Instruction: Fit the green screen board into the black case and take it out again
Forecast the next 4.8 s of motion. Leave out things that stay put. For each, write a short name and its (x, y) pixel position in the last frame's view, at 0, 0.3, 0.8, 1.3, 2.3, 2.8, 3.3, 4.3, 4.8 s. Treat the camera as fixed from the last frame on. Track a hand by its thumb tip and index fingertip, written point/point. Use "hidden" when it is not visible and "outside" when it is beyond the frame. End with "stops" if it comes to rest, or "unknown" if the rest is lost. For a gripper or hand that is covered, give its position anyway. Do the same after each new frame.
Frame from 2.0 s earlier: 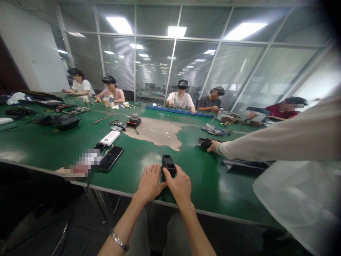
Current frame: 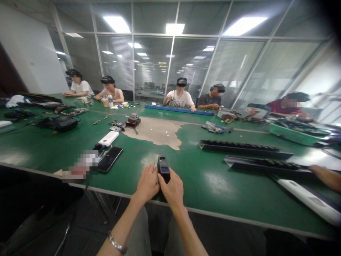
black plastic case: (164, 168) (164, 166) (177, 160) (180, 167) (179, 168) (179, 168) (177, 161) (163, 163) (163, 168)
right hand: (161, 175)/(165, 168) (163, 171)/(166, 164) (177, 166)/(183, 159) (179, 171)/(185, 165) (175, 174)/(187, 167) (176, 173)/(185, 168) (176, 166)/(181, 163) (162, 165)/(168, 164) (161, 172)/(168, 169)

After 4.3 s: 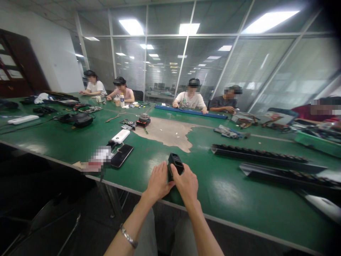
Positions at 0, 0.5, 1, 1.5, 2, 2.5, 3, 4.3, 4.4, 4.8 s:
black plastic case: (175, 164) (175, 170) (175, 169) (176, 167) (194, 164) (196, 172) (196, 173) (179, 164) (178, 165) (175, 166)
left hand: (174, 182)/(168, 164) (170, 180)/(167, 162) (169, 181)/(169, 166) (172, 181)/(171, 169) (175, 181)/(171, 167) (175, 181)/(171, 169) (176, 181)/(173, 170) (172, 179)/(172, 174) (172, 180)/(172, 174) (170, 179)/(173, 170)
right hand: (174, 166)/(180, 166) (172, 173)/(179, 171) (172, 173)/(182, 168) (174, 170)/(178, 166) (193, 170)/(200, 165) (194, 176)/(200, 172) (191, 178)/(207, 173) (180, 167)/(184, 166) (178, 167)/(183, 167) (173, 167)/(179, 169)

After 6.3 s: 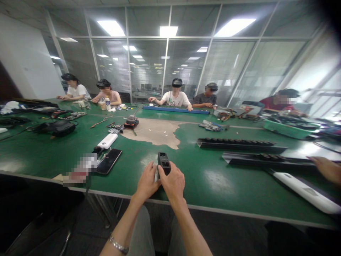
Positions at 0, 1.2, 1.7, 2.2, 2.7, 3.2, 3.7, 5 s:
black plastic case: (164, 163) (183, 168) (183, 167) (182, 167) (167, 160) (163, 163) (163, 168) (176, 159)
right hand: (163, 167)/(167, 164) (182, 171)/(190, 168) (180, 172)/(192, 168) (180, 170)/(187, 168) (166, 165)/(172, 162) (161, 166)/(167, 166) (161, 174)/(168, 170) (174, 164)/(180, 160)

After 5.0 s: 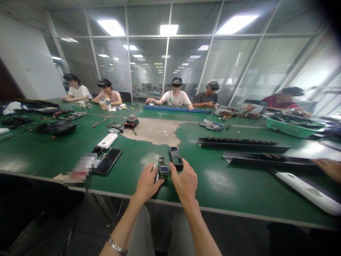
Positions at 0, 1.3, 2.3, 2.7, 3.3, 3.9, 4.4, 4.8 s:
black plastic case: (176, 159) (186, 169) (173, 162) (165, 162) (164, 165) (164, 168) (164, 166) (174, 159)
right hand: (174, 163)/(180, 160) (182, 174)/(198, 168) (172, 167)/(177, 163) (164, 166)/(169, 164) (162, 169)/(168, 167) (160, 174)/(172, 166) (163, 171)/(167, 167) (173, 166)/(179, 160)

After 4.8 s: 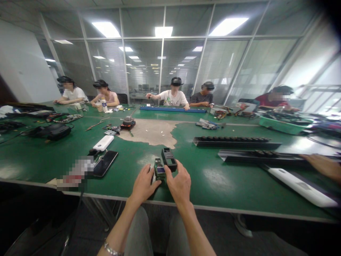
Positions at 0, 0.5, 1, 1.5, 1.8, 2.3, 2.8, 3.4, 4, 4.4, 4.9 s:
black plastic case: (169, 159) (181, 166) (181, 168) (181, 168) (180, 167) (166, 161) (159, 165) (160, 169) (159, 169) (159, 166) (173, 161)
right hand: (168, 166)/(174, 160) (181, 170)/(185, 166) (179, 173)/(187, 169) (178, 173)/(189, 168) (178, 173)/(186, 168) (165, 167)/(169, 162) (159, 169)/(163, 166) (155, 177)/(167, 166) (156, 174)/(163, 168) (157, 170)/(163, 165) (172, 167)/(178, 160)

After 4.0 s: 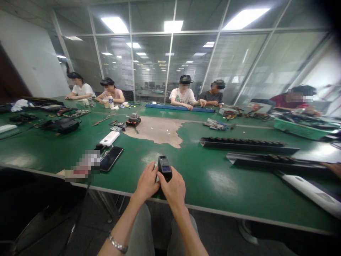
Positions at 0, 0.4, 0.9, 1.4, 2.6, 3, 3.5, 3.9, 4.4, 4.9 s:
black plastic case: (165, 168) (165, 164) (179, 160) (185, 168) (186, 168) (185, 168) (185, 167) (178, 162) (166, 162) (165, 166)
left hand: (158, 179)/(161, 165) (161, 178)/(161, 167) (165, 180)/(161, 167) (165, 179)/(161, 169) (166, 180)/(160, 167) (166, 180)/(162, 168) (166, 179)/(162, 168) (165, 178)/(163, 168) (163, 178)/(163, 167) (160, 179)/(159, 164)
right hand: (161, 172)/(169, 167) (163, 168)/(168, 164) (178, 166)/(185, 160) (184, 171)/(191, 168) (182, 172)/(195, 167) (184, 173)/(193, 168) (183, 173)/(191, 169) (178, 169)/(183, 163) (165, 165)/(170, 164) (163, 172)/(169, 169)

